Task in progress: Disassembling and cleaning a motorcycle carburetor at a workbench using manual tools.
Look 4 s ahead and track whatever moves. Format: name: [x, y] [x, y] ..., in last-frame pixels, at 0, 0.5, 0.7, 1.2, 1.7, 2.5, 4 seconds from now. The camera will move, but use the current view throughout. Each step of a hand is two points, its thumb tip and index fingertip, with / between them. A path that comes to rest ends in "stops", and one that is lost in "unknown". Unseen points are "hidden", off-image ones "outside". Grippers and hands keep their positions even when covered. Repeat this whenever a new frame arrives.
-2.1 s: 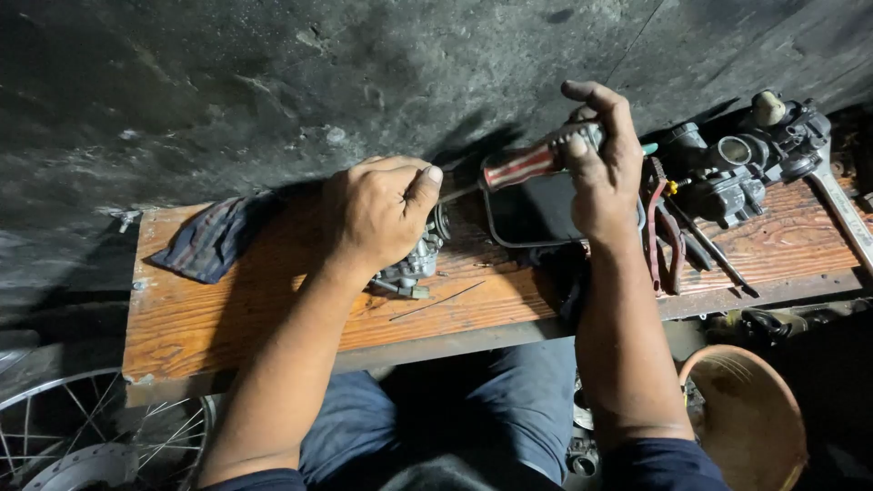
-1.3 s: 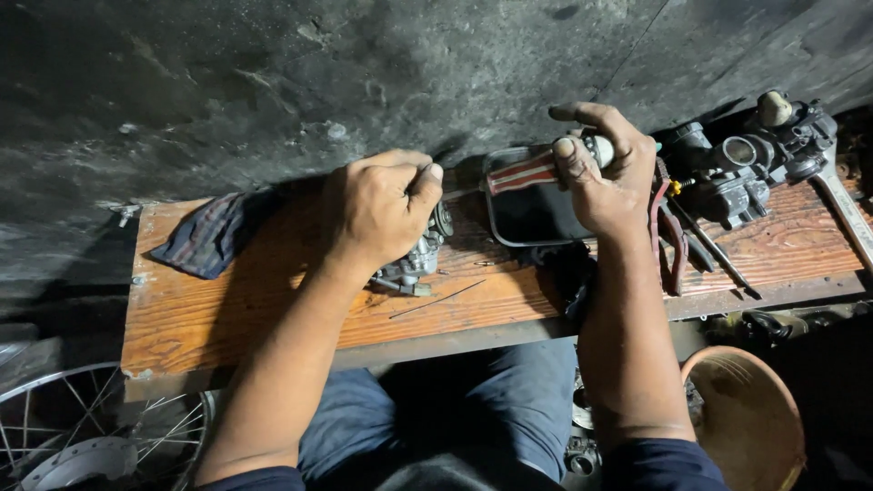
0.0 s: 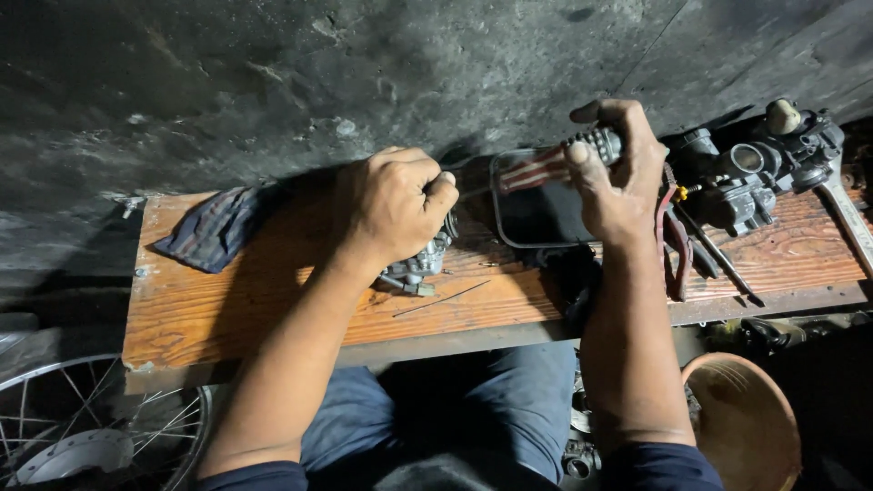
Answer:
right hand: [581, 146]/[587, 114] [575, 135]/[571, 113] [586, 140]/[587, 98] [581, 159]/[589, 105] [581, 151]/[592, 106] [571, 139]/[577, 133] [569, 138]/[572, 144]

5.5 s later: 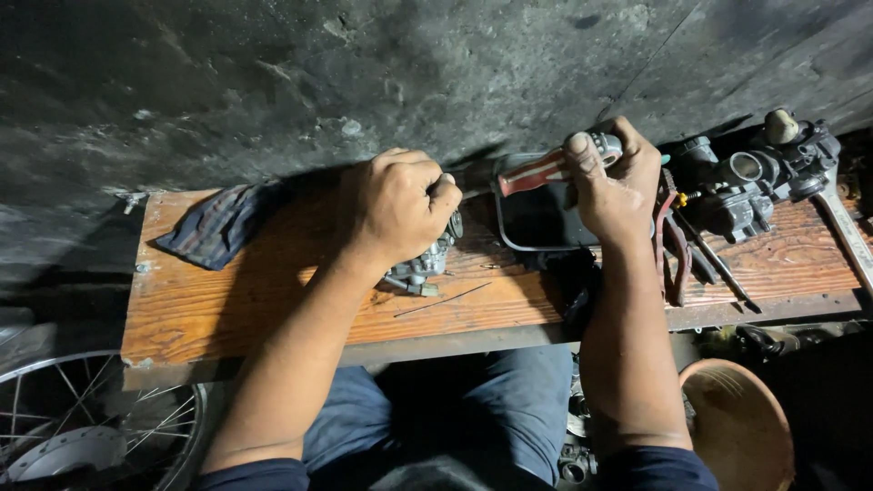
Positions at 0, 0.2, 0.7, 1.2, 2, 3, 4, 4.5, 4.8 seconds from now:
right hand: [583, 135]/[587, 151] [588, 154]/[571, 131] [588, 144]/[580, 112] [579, 150]/[580, 116] [580, 145]/[589, 105] [582, 154]/[580, 139] [573, 146]/[579, 130] [575, 144]/[587, 152] [581, 150]/[583, 139]

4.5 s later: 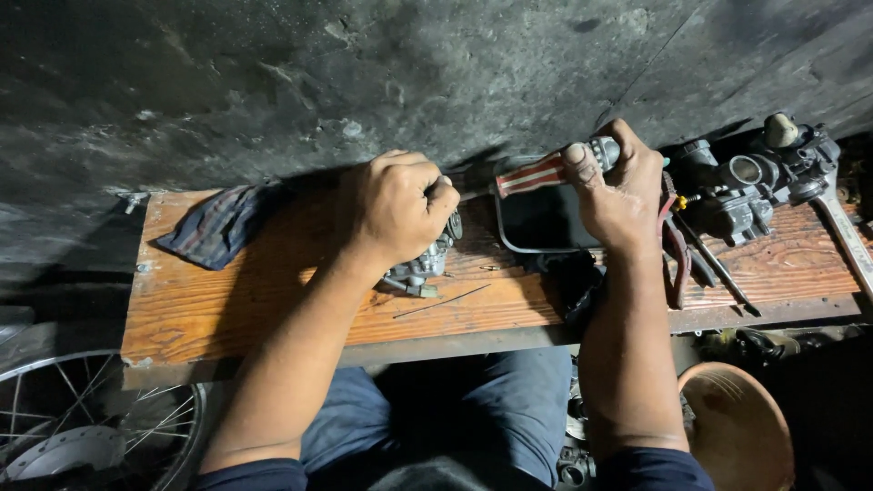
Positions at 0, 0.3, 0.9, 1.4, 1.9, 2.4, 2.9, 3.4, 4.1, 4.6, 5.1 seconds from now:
right hand: [575, 146]/[587, 155] [580, 152]/[583, 141] [592, 142]/[585, 142] [583, 150]/[585, 144] [581, 151]/[585, 132] [577, 152]/[583, 131] [578, 150]/[586, 143] [582, 161]/[588, 126] [580, 148]/[584, 150] [578, 150]/[583, 153] [575, 145]/[579, 157]

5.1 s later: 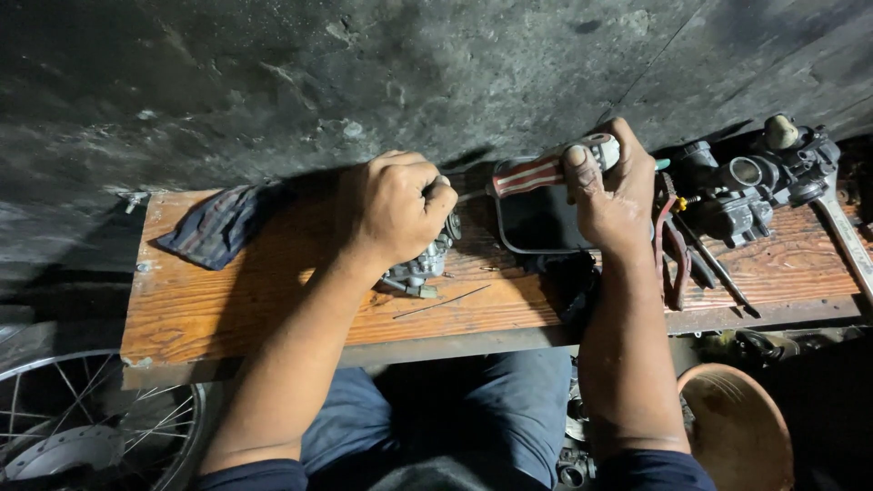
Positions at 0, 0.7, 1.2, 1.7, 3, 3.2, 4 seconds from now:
left hand: [441, 179]/[420, 209] [435, 167]/[426, 192] [430, 159]/[424, 183] stops
right hand: [576, 145]/[580, 157] [615, 167]/[606, 142] [599, 164]/[595, 145] [596, 164]/[594, 144] [580, 193]/[590, 149] [575, 194]/[589, 148] [580, 187]/[597, 143]

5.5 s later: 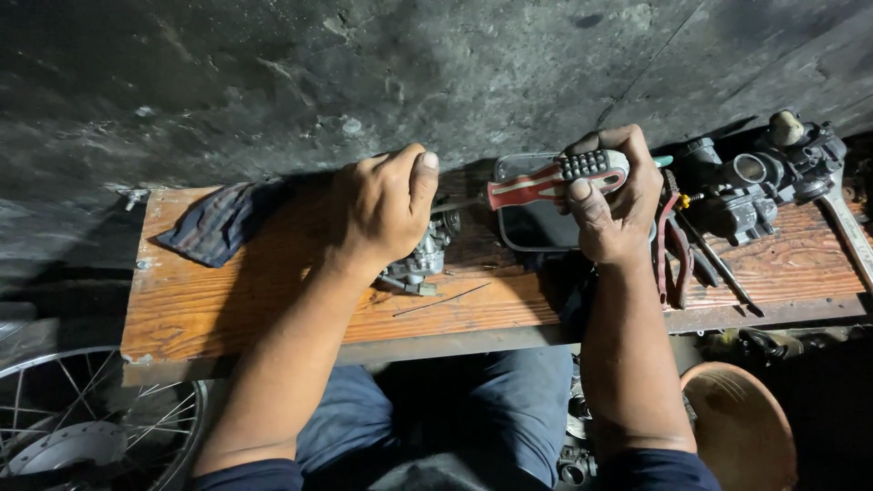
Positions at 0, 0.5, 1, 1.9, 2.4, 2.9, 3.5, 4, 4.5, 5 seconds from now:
screwdriver with stars-and-stripes handle: [539, 185] [538, 185] [557, 164] [465, 161] stops
silver carburetor: [417, 241] [418, 239] [410, 236] [401, 238] [378, 195] stops
left hand: [428, 158]/[420, 184] [429, 160]/[418, 187] [411, 162]/[400, 181] [434, 187]/[413, 179] [479, 273]/[468, 263] [469, 268]/[470, 270] [472, 223]/[475, 217] [478, 210]/[483, 210] [478, 213]/[486, 208] [487, 213]/[499, 206]
right hand: [576, 183]/[582, 152] [574, 184]/[576, 156] [594, 163]/[619, 132] [510, 176]/[544, 128] [498, 239]/[514, 215] [524, 277]/[501, 255] [513, 223]/[508, 207] [499, 217]/[507, 216] [499, 208]/[509, 216] [499, 224]/[512, 211]

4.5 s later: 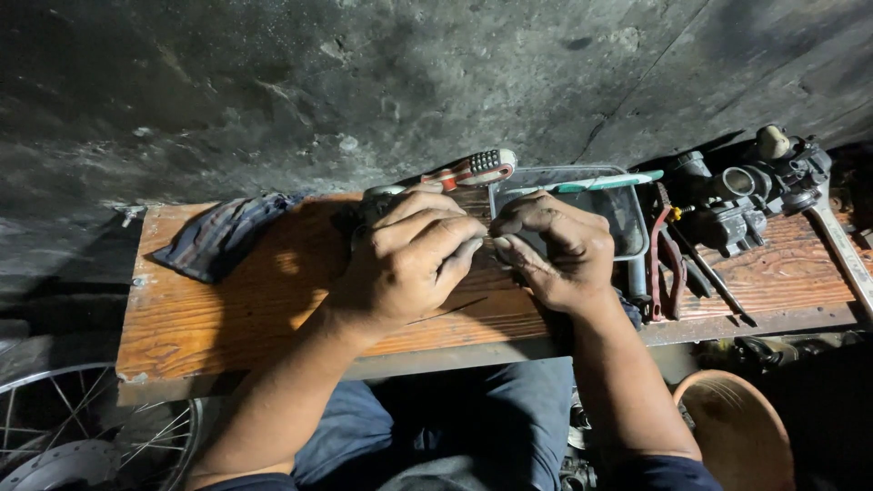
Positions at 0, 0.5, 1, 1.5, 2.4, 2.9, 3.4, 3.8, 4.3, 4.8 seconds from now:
silver carburetor: [377, 213] [377, 213] [377, 213] [387, 227] [398, 243] [405, 241] [405, 242] [412, 251] [404, 243] [399, 249]
small brass screw: [488, 240] [490, 242] [484, 244] [478, 245] [523, 194] [522, 195] [512, 202] hidden hidden hidden
left hand: [475, 233]/[483, 228] [484, 233]/[496, 227] [478, 248]/[502, 224] [481, 232]/[479, 203] [395, 315]/[394, 171] [395, 293]/[398, 179] [406, 296]/[406, 178] [406, 305]/[425, 190] [399, 295]/[423, 184] [368, 308]/[378, 149]
right hand: [495, 227]/[505, 235] [496, 242]/[508, 229] [491, 242]/[501, 227] [486, 252]/[478, 239] [534, 197]/[533, 191] [534, 198]/[532, 193] [526, 203]/[522, 199] [463, 265]/[456, 252] [451, 281]/[440, 274] [474, 267]/[447, 261]

